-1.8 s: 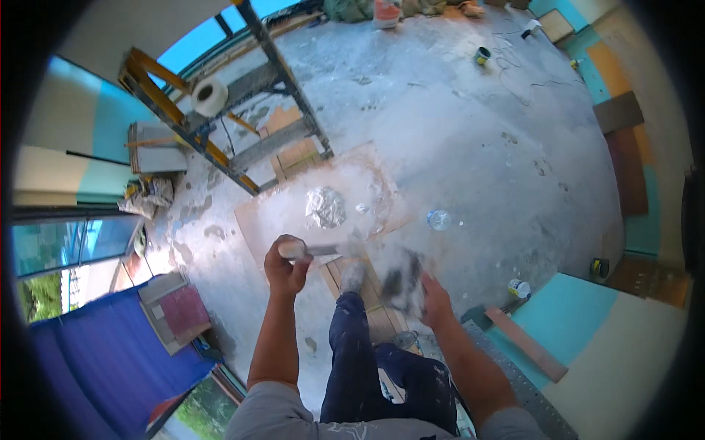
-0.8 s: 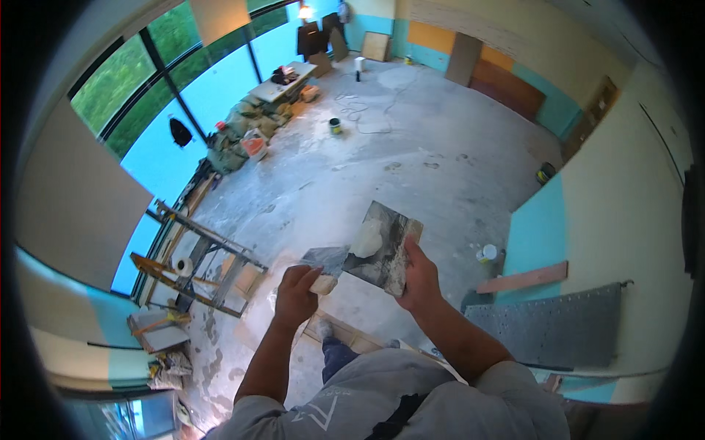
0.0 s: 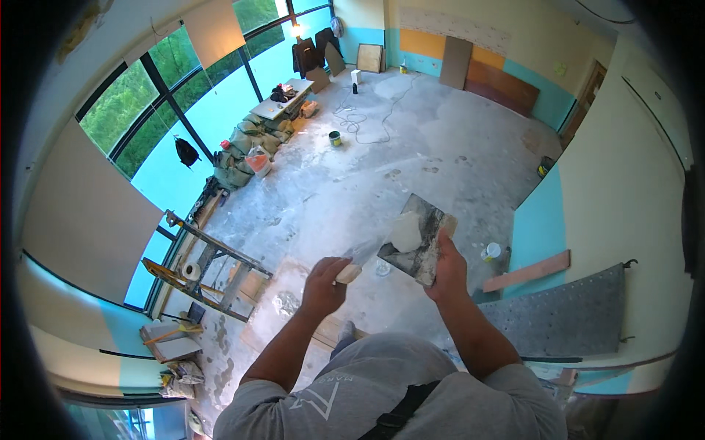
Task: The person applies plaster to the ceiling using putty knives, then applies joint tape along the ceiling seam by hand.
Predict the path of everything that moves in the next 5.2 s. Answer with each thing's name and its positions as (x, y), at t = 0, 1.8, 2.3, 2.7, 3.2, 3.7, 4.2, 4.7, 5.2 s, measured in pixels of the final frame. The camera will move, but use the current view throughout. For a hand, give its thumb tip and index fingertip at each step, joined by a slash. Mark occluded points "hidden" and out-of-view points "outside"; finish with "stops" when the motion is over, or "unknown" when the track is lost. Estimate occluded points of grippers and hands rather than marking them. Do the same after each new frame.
wide plastering knife: (357, 262) (324, 125) hidden hidden hidden (427, 25) (358, 233) (282, 253) (242, 260)
smaller putty knife: (418, 239) (454, 238) (471, 251) (488, 264) (482, 260) (466, 239) (405, 218) (367, 221) (319, 209)
left hand: (348, 272)/(347, 259) (317, 146)/(317, 135) unknown
right hand: (444, 230)/(425, 226) (472, 235)/(460, 228) (491, 247)/(479, 235) (512, 255)/(499, 238) (504, 255)/(489, 239) (482, 236)/(470, 225) (427, 209)/(409, 202) (381, 217)/(367, 209) (325, 219)/(322, 198)

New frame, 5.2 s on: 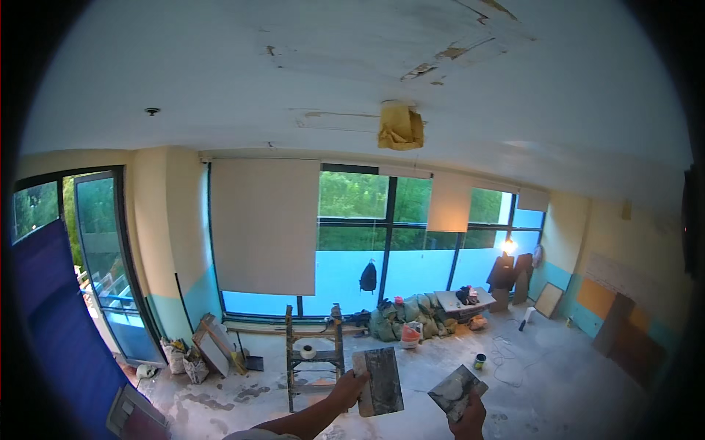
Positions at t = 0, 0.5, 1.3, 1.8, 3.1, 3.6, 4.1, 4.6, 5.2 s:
wide plastering knife: (378, 382) (355, 380) (412, 385) (431, 362) outside outside (265, 15) (347, 20) (375, 234)
smaller putty knife: (457, 393) (443, 392) (463, 395) (464, 404) (404, 402) (402, 410) (431, 418) (453, 426) (457, 410)
left hand: (369, 375)/(363, 377) (347, 379)/(337, 374) (400, 388)/(399, 374) (414, 372)/(416, 361) outside outside (259, 3)/(231, 18) (327, 20)/(333, 30) (362, 233)/(349, 218)
right hand: (456, 400)/(463, 388) (457, 388)/(450, 382) (462, 404)/(468, 392) (470, 410)/(474, 402) (424, 398)/(411, 391) (422, 407)/(411, 399) (450, 420)/(441, 413) (468, 434)/(460, 430) (462, 415)/(469, 401)

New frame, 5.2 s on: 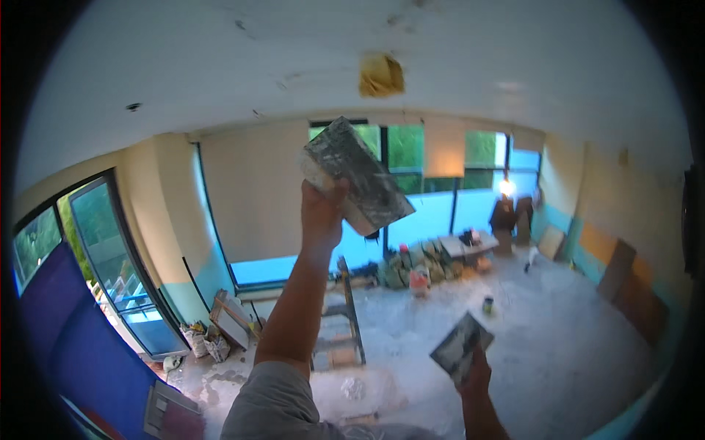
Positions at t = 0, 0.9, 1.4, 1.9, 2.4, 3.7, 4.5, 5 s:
wide plastering knife: (355, 177) (403, 182) outside outside (329, 2) (417, 349) (434, 265) (404, 19)
smaller putty knife: (462, 348) (467, 335) (493, 356) (494, 362) (489, 365) (448, 355) (482, 301) (481, 357)
left hand: (342, 177)/(328, 166) (399, 194)/(372, 170) outside outside/(327, 7) (318, 7)/(310, 16) (423, 329)/(415, 329) (422, 272)/(411, 254) (392, 29)/(373, 17)
right hand: (466, 353)/(472, 338) (480, 335)/(483, 324) (507, 358)/(507, 350) (507, 367)/(508, 361) (500, 366)/(500, 359) (468, 346)/(453, 341) (484, 312)/(494, 298) (490, 359)/(495, 352)

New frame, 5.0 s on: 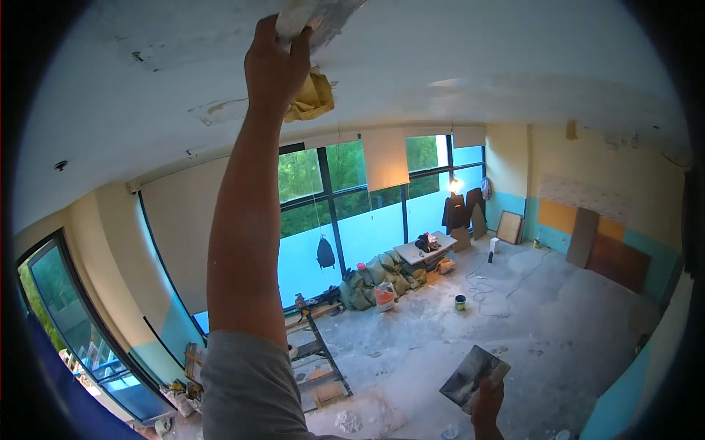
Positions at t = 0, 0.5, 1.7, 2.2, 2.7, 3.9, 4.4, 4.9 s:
wide plastering knife: (321, 16) (272, 5) (261, 15) (353, 21) (424, 96) (479, 372) (432, 318) (291, 48)
smaller putty knife: (475, 378) (483, 397) (478, 399) (490, 402) (501, 410) (543, 351) (493, 346) (448, 357)
left hand: (306, 31)/(283, 21) (278, 13)/(252, 8) (263, 18)/(235, 17) (335, 29)/(348, 14) (406, 102)/(419, 95) (470, 377)/(468, 365) (416, 318)/(410, 305) (280, 60)/(262, 50)
right hand: (485, 379)/(488, 369) (492, 397)/(496, 388) (489, 400)/(489, 397) (500, 407)/(505, 401) (517, 409)/(514, 403) (547, 370)/(559, 353) (496, 367)/(497, 348) (453, 367)/(462, 357)

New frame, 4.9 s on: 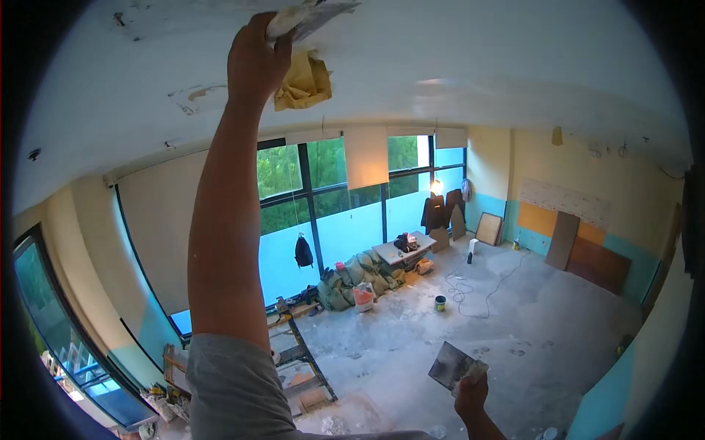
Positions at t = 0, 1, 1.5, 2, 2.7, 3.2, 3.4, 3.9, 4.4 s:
wide plastering knife: (310, 18) (370, 8) (359, 10) (394, 69) (329, 61) (251, 63) (381, 225) (450, 363) (415, 325)
smaller putty knife: (456, 368) (510, 408) (515, 413) (580, 370) (552, 400) (535, 391) (538, 343) (475, 378) (508, 352)
left hand: (295, 29)/(274, 16) (353, 13)/outside (347, 24)/(360, 10) (380, 66)/(370, 72) outside (240, 77)/(212, 77) (351, 204)/(356, 201) (457, 338)/(448, 341) (411, 336)/(405, 322)
right hand: (463, 379)/(470, 368) (509, 422)/(528, 411) (517, 426)/(531, 417) (580, 396)/(604, 363) (565, 406)/(578, 358) (555, 410)/(570, 362) (556, 341)/(567, 313) (490, 366)/(476, 363) (526, 350)/(519, 341)

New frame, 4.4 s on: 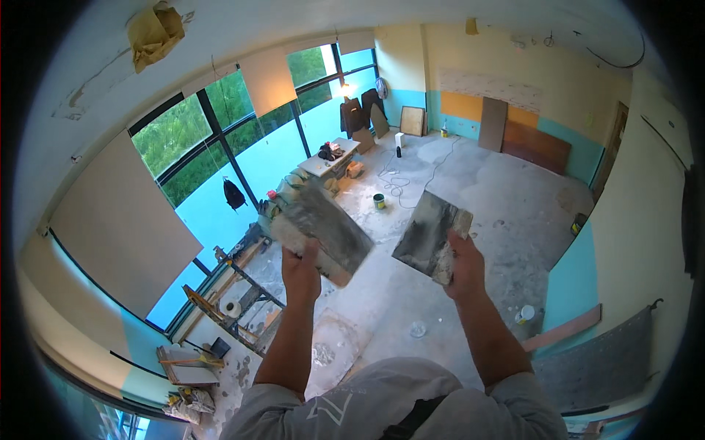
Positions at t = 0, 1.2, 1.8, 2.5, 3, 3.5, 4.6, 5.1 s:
wide plastering knife: (317, 229) outside hidden outside outside (335, 313) (319, 377) (337, 358)
smaller putty knife: (433, 236) (389, 264) (441, 285) (498, 319) (480, 310) (454, 313) (431, 385) (438, 402)
left hand: (315, 242)/(306, 229) (133, 23)/(120, 11) unknown
right hand: (452, 232)/(444, 223) (394, 266)/(402, 252) (449, 284)/(454, 274) (504, 321)/(515, 315) (489, 314)/(495, 309) (462, 312)/(466, 306) (440, 373)/(436, 380) (445, 400)/(444, 410)

